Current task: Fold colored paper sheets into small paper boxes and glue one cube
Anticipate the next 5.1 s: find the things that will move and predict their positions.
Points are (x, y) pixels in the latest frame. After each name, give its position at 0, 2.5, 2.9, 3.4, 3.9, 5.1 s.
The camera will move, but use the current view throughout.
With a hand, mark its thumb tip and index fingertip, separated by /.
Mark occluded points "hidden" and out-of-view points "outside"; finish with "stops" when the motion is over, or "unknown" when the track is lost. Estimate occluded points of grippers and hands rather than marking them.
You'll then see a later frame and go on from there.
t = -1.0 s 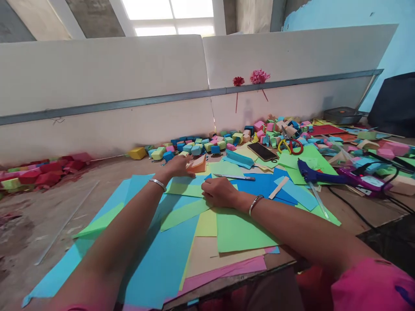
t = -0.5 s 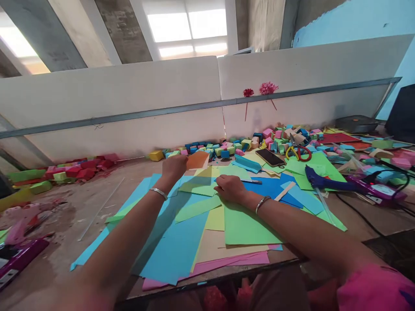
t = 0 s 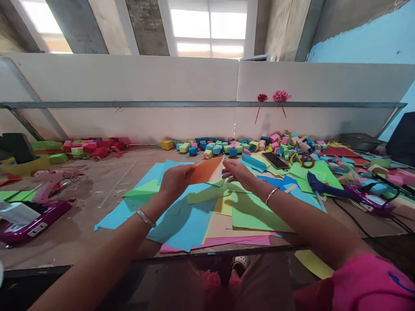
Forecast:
peach paper sheet: (207, 172) (215, 187) (216, 186) (215, 188) (216, 188) (220, 194)
thin dark craft knife: hidden hidden (253, 178) (259, 190) (259, 196) (256, 215)
left hand: (191, 169)/(194, 171) (204, 186)/(203, 190) (200, 183)/(200, 189) (197, 182)/(195, 190) (200, 184)/(196, 192) (225, 210)/(231, 205)
right hand: (222, 163)/(222, 169) (258, 179)/(255, 177) (267, 178)/(260, 174) (272, 197)/(265, 195) (274, 203)/(264, 198) (267, 217)/(259, 216)

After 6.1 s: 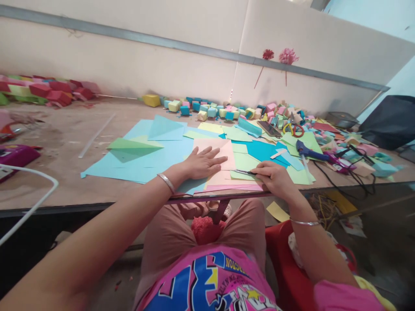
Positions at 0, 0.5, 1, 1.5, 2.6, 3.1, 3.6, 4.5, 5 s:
peach paper sheet: (218, 155) (219, 154) (216, 155) (216, 157) (216, 156) (214, 153) (224, 148) (238, 140) (237, 141)
creased light blue paper square: (167, 129) (167, 129) (167, 129) (167, 129) (167, 129) (167, 129) (169, 131) (190, 145) (177, 128)
thin dark craft knife: (246, 173) (235, 174) (232, 174) (221, 176) (251, 156) (254, 157) stops
left hand: (221, 166)/(227, 158) (221, 166)/(227, 158) (204, 169)/(213, 160) (203, 170)/(211, 160) (202, 171)/(211, 161) (202, 166)/(208, 155) (178, 149)/(176, 143) (192, 155)/(187, 144) (176, 134)/(172, 126)
right hand: (258, 174)/(250, 174) (245, 176)/(237, 174) (243, 176)/(236, 174) (233, 176)/(224, 178) (258, 159)/(254, 155) (225, 152)/(226, 137) unknown

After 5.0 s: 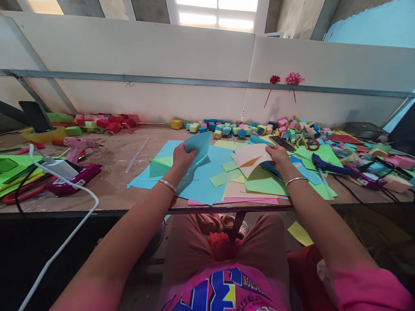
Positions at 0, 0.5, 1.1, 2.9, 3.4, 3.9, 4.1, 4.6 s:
peach paper sheet: (251, 155) (245, 153) (246, 155) (253, 151) (250, 152) (241, 137) (239, 144) (229, 139)
creased light blue paper square: (198, 146) (192, 147) (202, 160) (202, 167) stops
left hand: (198, 151)/(195, 145) (188, 154)/(195, 144) (192, 160)/(201, 152) (210, 217)/(210, 214) unknown
right hand: (264, 148)/(266, 148) (260, 150)/(261, 146) (262, 149)/(264, 150) (266, 144)/(270, 143) (263, 144)/(269, 145) (254, 130)/(257, 130) (253, 134)/(257, 135) (244, 142)/(243, 135)

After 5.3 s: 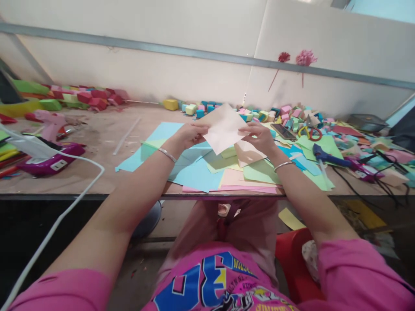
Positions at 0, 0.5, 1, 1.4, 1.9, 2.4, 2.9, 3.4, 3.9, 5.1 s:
peach paper sheet: (224, 128) (218, 133) (224, 132) (221, 135) (223, 136) (222, 134) (224, 133) (224, 135) (222, 137) (242, 137)
left hand: (211, 133)/(209, 128) (214, 134)/(212, 133) (220, 121)/(220, 132) (218, 129)/(217, 131) (219, 130)/(217, 129) (219, 129)/(216, 126) (220, 127)/(216, 125) (221, 128)/(218, 127) (221, 131)/(219, 124) unknown
right hand: (242, 138)/(240, 132) (240, 139)/(240, 142) (244, 131)/(246, 138) (242, 133)/(244, 135) (244, 131)/(247, 126) (248, 126)/(247, 126) (251, 124)/(250, 126) (250, 124)/(250, 131) (242, 134)/(244, 132) (250, 123)/(250, 128)

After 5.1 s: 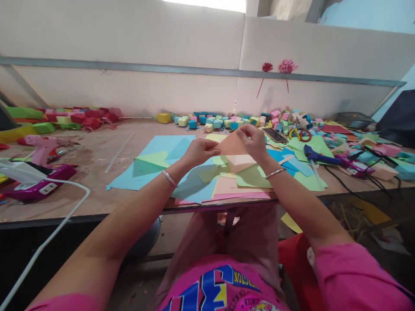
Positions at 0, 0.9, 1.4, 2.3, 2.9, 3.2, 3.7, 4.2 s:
peach paper sheet: (232, 145) (235, 144) (224, 158) (224, 159) (223, 160) (223, 159) (226, 156) (237, 154)
right hand: (238, 131)/(239, 135) (246, 128)/(246, 132) (230, 152)/(231, 155) (229, 154)/(229, 156) (229, 155)/(228, 157) (229, 155)/(228, 157) (229, 156)/(230, 158) (249, 151)/(243, 152)

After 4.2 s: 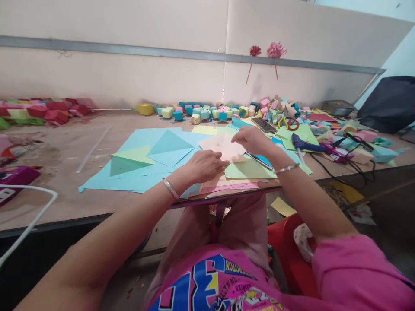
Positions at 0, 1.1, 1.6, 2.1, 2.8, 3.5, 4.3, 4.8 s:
peach paper sheet: (224, 147) (223, 149) (216, 148) (213, 150) (214, 148) (216, 144) (215, 145) (212, 145)
left hand: (224, 168)/(228, 165) (217, 170)/(218, 167) (211, 171)/(213, 166) unknown
right hand: (237, 142)/(231, 145) (242, 171)/(236, 168) (231, 165)/(225, 164) (232, 168)/(226, 165) (226, 152)/(224, 148) (222, 133)/(226, 136) stops

